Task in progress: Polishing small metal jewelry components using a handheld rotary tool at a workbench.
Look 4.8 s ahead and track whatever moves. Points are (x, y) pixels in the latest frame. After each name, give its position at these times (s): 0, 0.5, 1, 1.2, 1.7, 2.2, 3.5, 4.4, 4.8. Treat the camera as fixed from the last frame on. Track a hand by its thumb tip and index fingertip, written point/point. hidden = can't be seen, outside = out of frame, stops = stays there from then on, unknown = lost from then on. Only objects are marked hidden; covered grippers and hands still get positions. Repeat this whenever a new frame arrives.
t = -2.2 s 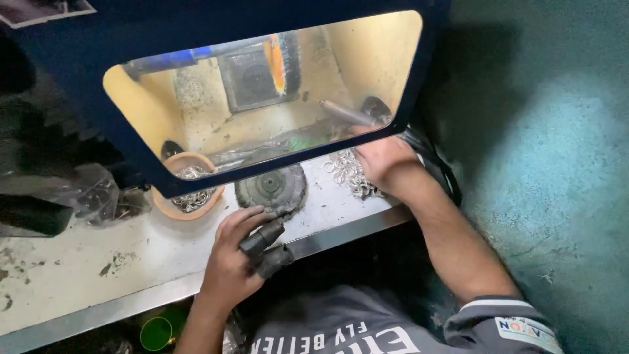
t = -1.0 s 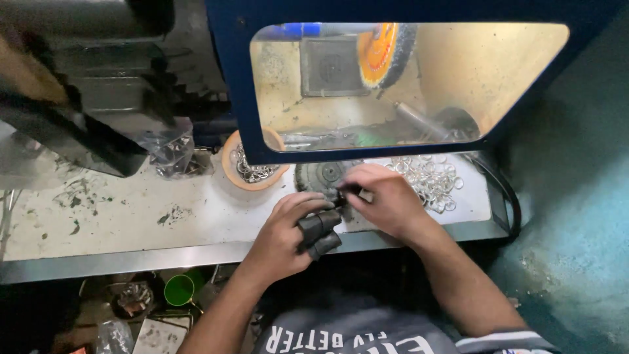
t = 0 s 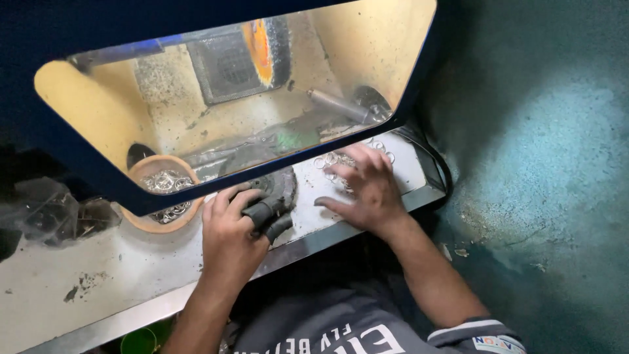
grey handheld rotary tool: (339, 106) (339, 106) (345, 109) (389, 159) (327, 177) (323, 179) (317, 201) stops
left hand: (284, 218)/(272, 206) (285, 218)/(269, 208) (288, 222)/(272, 210) (290, 222)/(273, 211) (289, 218)/(272, 208) (284, 217)/(270, 210) (265, 210)/(268, 208) (285, 212)/(273, 204) (286, 213)/(274, 204)
right hand: (317, 198)/(327, 170) (337, 150)/(339, 134) (349, 123)/(349, 100) (379, 167)/(393, 143) (323, 188)/(332, 169) (322, 190)/(329, 171) (301, 211)/(312, 190) stops

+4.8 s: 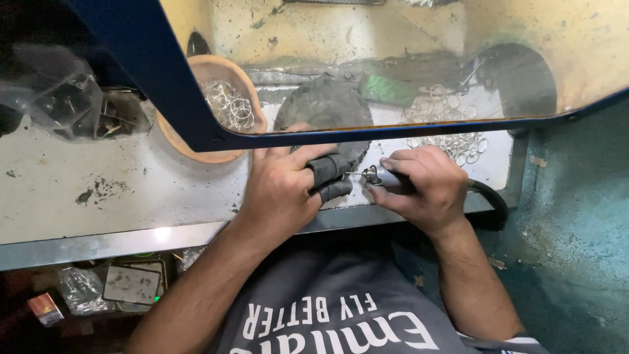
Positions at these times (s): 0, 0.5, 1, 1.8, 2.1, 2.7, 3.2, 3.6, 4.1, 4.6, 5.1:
grey handheld rotary tool: (389, 178) (389, 181) (387, 179) (388, 179) (389, 179) (390, 178) (389, 178) (389, 178) (390, 179) (424, 181) (425, 182)
left hand: (350, 181)/(341, 168) (349, 181)/(337, 172) (349, 178)/(339, 168) (353, 184)/(336, 167) (350, 182)/(336, 167) (348, 182)/(336, 167) (346, 180)/(336, 169) (340, 175)/(337, 171) (343, 179)/(336, 172) (344, 182)/(327, 172) (339, 183)/(323, 170)
right hand: (367, 182)/(385, 163) (369, 185)/(385, 167) (367, 185)/(385, 164) (366, 185)/(386, 166) (367, 184)/(385, 165) (368, 184)/(387, 165) (368, 183)/(386, 165) (368, 182)/(386, 166) (367, 185)/(386, 167) (397, 188)/(429, 171) (399, 186)/(431, 171)

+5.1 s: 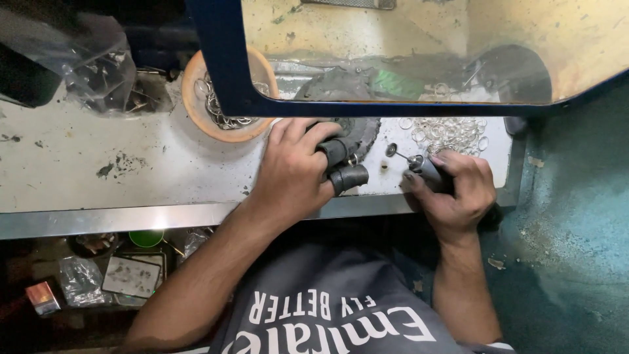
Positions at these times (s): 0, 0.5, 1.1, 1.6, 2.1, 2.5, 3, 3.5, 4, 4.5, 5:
grey handheld rotary tool: (429, 171) (430, 171) (425, 165) (400, 144) (429, 169) (439, 181) (436, 182) (437, 149) (421, 133) (381, 139) (402, 139)
left hand: (347, 169)/(333, 156) (356, 170)/(336, 154) (342, 172)/(336, 160) (343, 168)/(338, 159) (337, 168)/(334, 161) (341, 168)/(333, 163) (256, 124)/(220, 123) (317, 188)/(314, 186) (319, 184)/(313, 182) (330, 188)/(310, 176) (336, 168)/(339, 157)
right hand: (404, 174)/(435, 161) (405, 173)/(436, 161) (385, 170)/(445, 143) (368, 160)/(411, 115) (402, 163)/(442, 139) (414, 172)/(451, 159) (412, 174)/(446, 161) (425, 148)/(437, 128) (411, 139)/(423, 128) (357, 152)/(379, 124) (370, 154)/(396, 122)

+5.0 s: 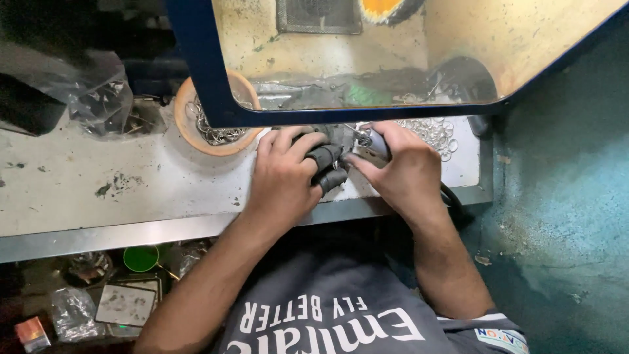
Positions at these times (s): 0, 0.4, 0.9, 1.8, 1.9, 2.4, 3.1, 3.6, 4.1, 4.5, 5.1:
grey handheld rotary tool: (375, 145) (379, 148) (397, 133) (378, 171) stops
left hand: (318, 175)/(320, 165) (326, 169)/(321, 165) (344, 171)/(325, 165) (324, 168)/(320, 164) (322, 167)/(321, 164) (321, 169)/(320, 165) (315, 169)/(320, 167) (311, 174)/(319, 169) (317, 170)/(321, 167) (324, 170)/(320, 168) (331, 174)/(321, 168)
right hand: (348, 161)/(369, 129) (351, 164)/(375, 130) (385, 128)/(402, 121) (355, 175)/(375, 159) stops

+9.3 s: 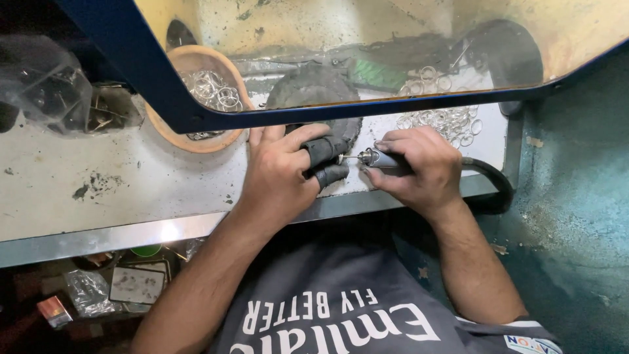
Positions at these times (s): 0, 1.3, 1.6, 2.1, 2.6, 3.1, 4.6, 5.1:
grey handheld rotary tool: (385, 159) (383, 157) (385, 158) (384, 160) (421, 151) (392, 138) (457, 167) (437, 170)
left hand: (346, 168)/(334, 158) (334, 157)/(327, 157) (327, 158)/(325, 157) (334, 161)/(325, 158) (340, 164)/(321, 157) (320, 160)/(316, 160) (329, 165)/(316, 157) (233, 170)/(215, 161)
right hand: (362, 164)/(381, 147) (358, 164)/(379, 145) (360, 163)/(380, 144) (359, 165)/(379, 147) (387, 157)/(425, 136) (355, 160)/(392, 112) (433, 157)/(467, 147) (415, 165)/(449, 157)

